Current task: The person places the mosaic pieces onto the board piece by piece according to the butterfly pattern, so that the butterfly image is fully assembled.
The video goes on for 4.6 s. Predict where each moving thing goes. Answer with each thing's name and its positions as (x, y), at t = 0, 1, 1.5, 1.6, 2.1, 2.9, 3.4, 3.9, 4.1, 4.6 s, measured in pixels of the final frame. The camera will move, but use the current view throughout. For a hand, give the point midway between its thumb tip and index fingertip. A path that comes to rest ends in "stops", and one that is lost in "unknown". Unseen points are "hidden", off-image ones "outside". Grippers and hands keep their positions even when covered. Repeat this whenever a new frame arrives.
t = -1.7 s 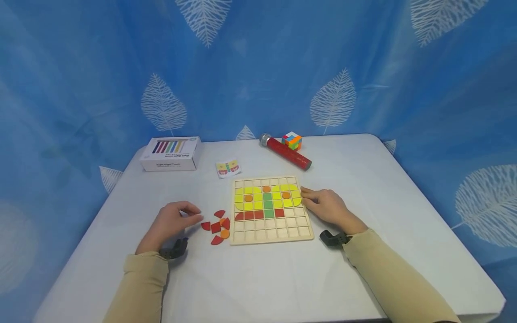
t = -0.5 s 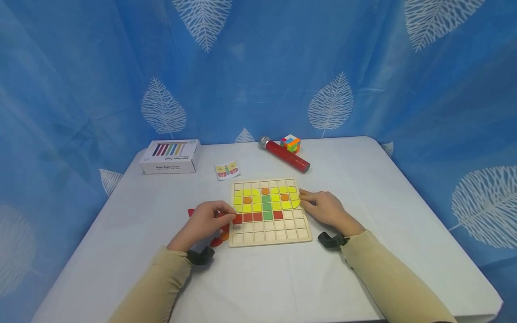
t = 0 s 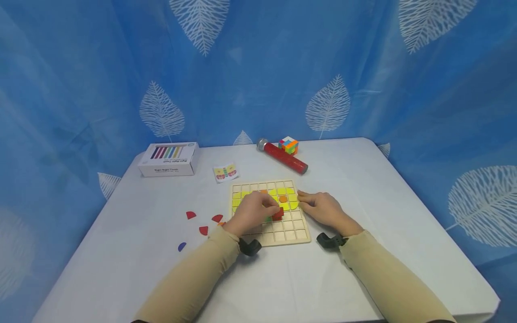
red quarter-circle tile: (191, 215) (192, 214) (192, 214) (193, 214) (205, 210) (295, 213) stops
left hand: (280, 212) (221, 203) (194, 217) (194, 217) (207, 209) (297, 208) (299, 214) (221, 202) (204, 217) (207, 232)

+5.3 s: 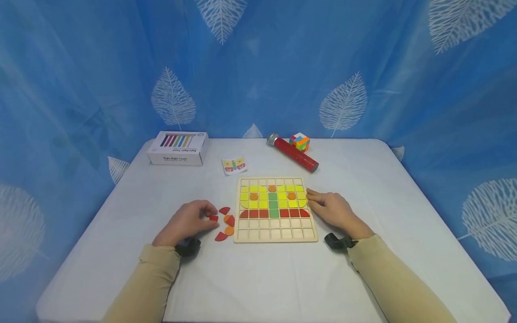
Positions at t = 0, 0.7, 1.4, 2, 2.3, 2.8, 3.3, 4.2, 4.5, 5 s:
red quarter-circle tile: (231, 221) (231, 221) (231, 220) (242, 224) stops
orange round tile: (227, 219) (227, 219) (227, 219) (227, 219) (227, 219) (227, 219) (227, 219) (232, 212) (246, 213) (254, 222)
left hand: (218, 222) (234, 221) (234, 224) (243, 229) (241, 228) (242, 225) (223, 203) (234, 216) (248, 217) (257, 222)

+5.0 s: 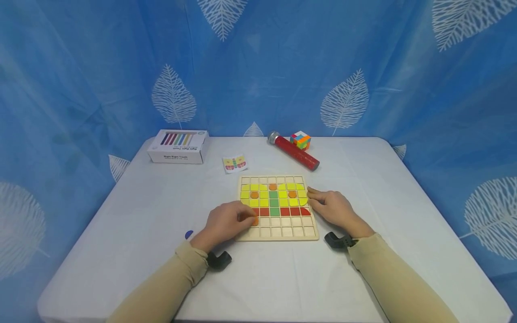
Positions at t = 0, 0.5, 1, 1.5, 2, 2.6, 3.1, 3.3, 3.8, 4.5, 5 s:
red quarter-circle tile: hidden hidden (225, 207) (233, 206) (258, 222) (263, 222) stops
left hand: (257, 220) (247, 209) (228, 211) (237, 211) (262, 226) (268, 232) (270, 230) (268, 228) (262, 223) (204, 212) (191, 235)

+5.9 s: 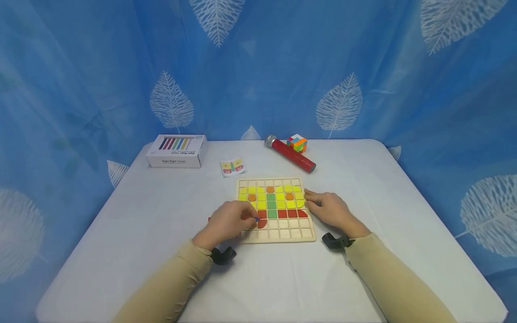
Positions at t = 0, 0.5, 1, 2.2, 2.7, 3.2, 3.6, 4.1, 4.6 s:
red quarter-circle tile: (212, 219) (212, 219) (212, 219) (213, 221) (213, 218) (238, 213) (276, 221) (285, 226) (285, 223)
blue semicircle tile: (256, 219) (273, 223) stops
left hand: (258, 223) (276, 228) (276, 227) (212, 219) (216, 224) (239, 215) (277, 222) (288, 227) (289, 227)

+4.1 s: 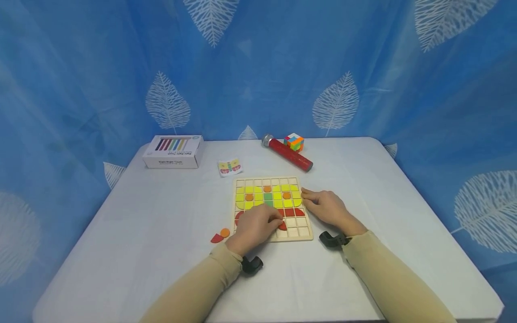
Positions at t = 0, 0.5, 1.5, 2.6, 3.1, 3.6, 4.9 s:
orange round tile: (225, 232) (225, 232) (225, 233) (288, 219) (291, 221) (291, 221) hidden
red quarter-circle tile: (217, 239) (217, 239) (217, 239) (217, 239) (217, 239) (217, 239) (295, 222)
left hand: (286, 226) (286, 226) (222, 234) (290, 218) (293, 219) unknown

